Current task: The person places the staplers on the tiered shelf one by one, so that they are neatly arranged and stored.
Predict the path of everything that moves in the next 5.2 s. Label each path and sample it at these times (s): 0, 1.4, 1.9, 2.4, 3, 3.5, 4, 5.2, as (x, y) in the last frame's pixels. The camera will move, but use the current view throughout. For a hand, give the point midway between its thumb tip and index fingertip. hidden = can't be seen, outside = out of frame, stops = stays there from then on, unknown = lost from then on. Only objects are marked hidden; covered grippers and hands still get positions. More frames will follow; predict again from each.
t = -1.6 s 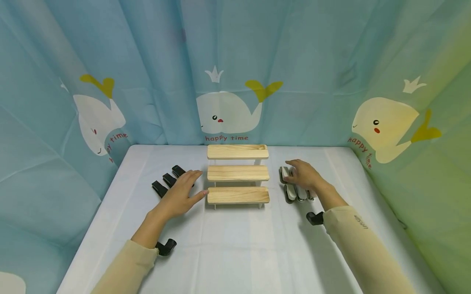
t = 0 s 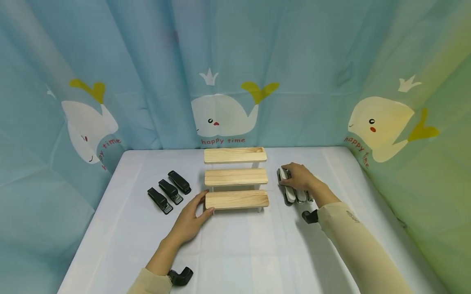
small off-white stapler: (283, 175) (281, 173) (280, 167) (279, 162) (276, 153) (267, 148) (258, 146) (235, 144)
right hand: (290, 174) (288, 172) (287, 167) (285, 161) (282, 152) (273, 148) (263, 146) (240, 146)

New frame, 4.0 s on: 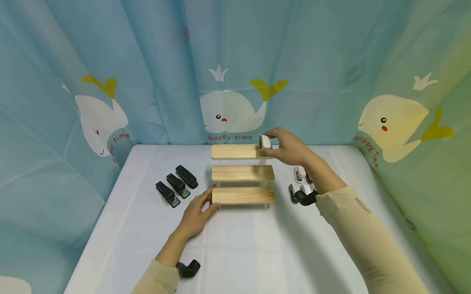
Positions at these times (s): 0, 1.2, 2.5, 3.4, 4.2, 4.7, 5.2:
small off-white stapler: (265, 143) (242, 141) (222, 144) (219, 146) stops
right hand: (271, 143) (248, 143) (226, 145) (224, 146) (224, 148) (228, 148) (238, 149)

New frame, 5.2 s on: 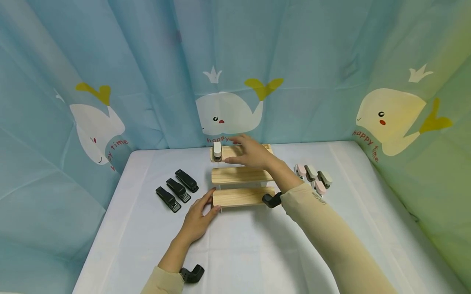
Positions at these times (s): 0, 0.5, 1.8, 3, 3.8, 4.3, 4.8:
right hand: (236, 150) (246, 149) (270, 148) (293, 153) (304, 164) (306, 168) (307, 170)

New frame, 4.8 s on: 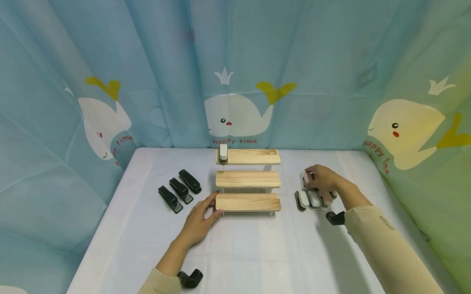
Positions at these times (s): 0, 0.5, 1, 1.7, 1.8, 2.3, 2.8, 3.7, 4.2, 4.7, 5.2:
small pink stapler: (306, 179) (305, 179) (305, 178) (303, 175) (302, 175) (300, 171) (299, 166) (293, 158) (290, 154) (286, 151) (279, 150)
right hand: (314, 177) (314, 178) (312, 177) (309, 174) (308, 173) (306, 169) (305, 164) (299, 156) (296, 153) (291, 150) (284, 148)

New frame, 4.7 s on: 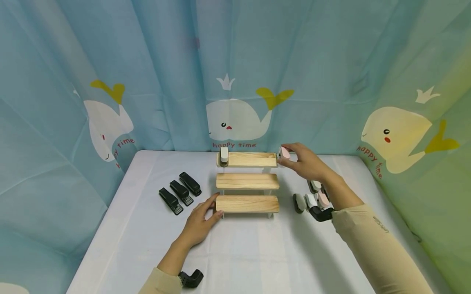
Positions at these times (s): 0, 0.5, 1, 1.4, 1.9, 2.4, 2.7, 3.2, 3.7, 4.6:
small pink stapler: (284, 154) (278, 152) (271, 151) (265, 150) (255, 150) (247, 151) (244, 152) (240, 152) stops
right hand: (289, 153) (283, 151) (276, 150) (270, 149) (260, 149) (251, 151) (248, 151) (244, 151) stops

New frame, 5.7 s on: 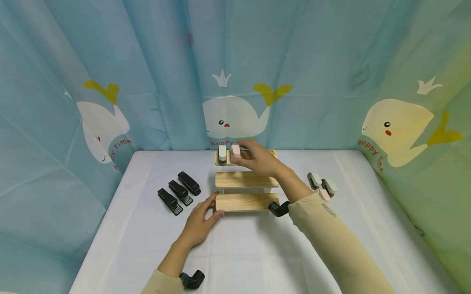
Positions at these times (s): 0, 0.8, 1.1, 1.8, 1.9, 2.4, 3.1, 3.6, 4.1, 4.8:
right hand: (244, 150) (260, 152) (267, 152) (282, 156) (285, 157) (294, 166) (300, 180) (304, 190) (305, 194) (306, 196)

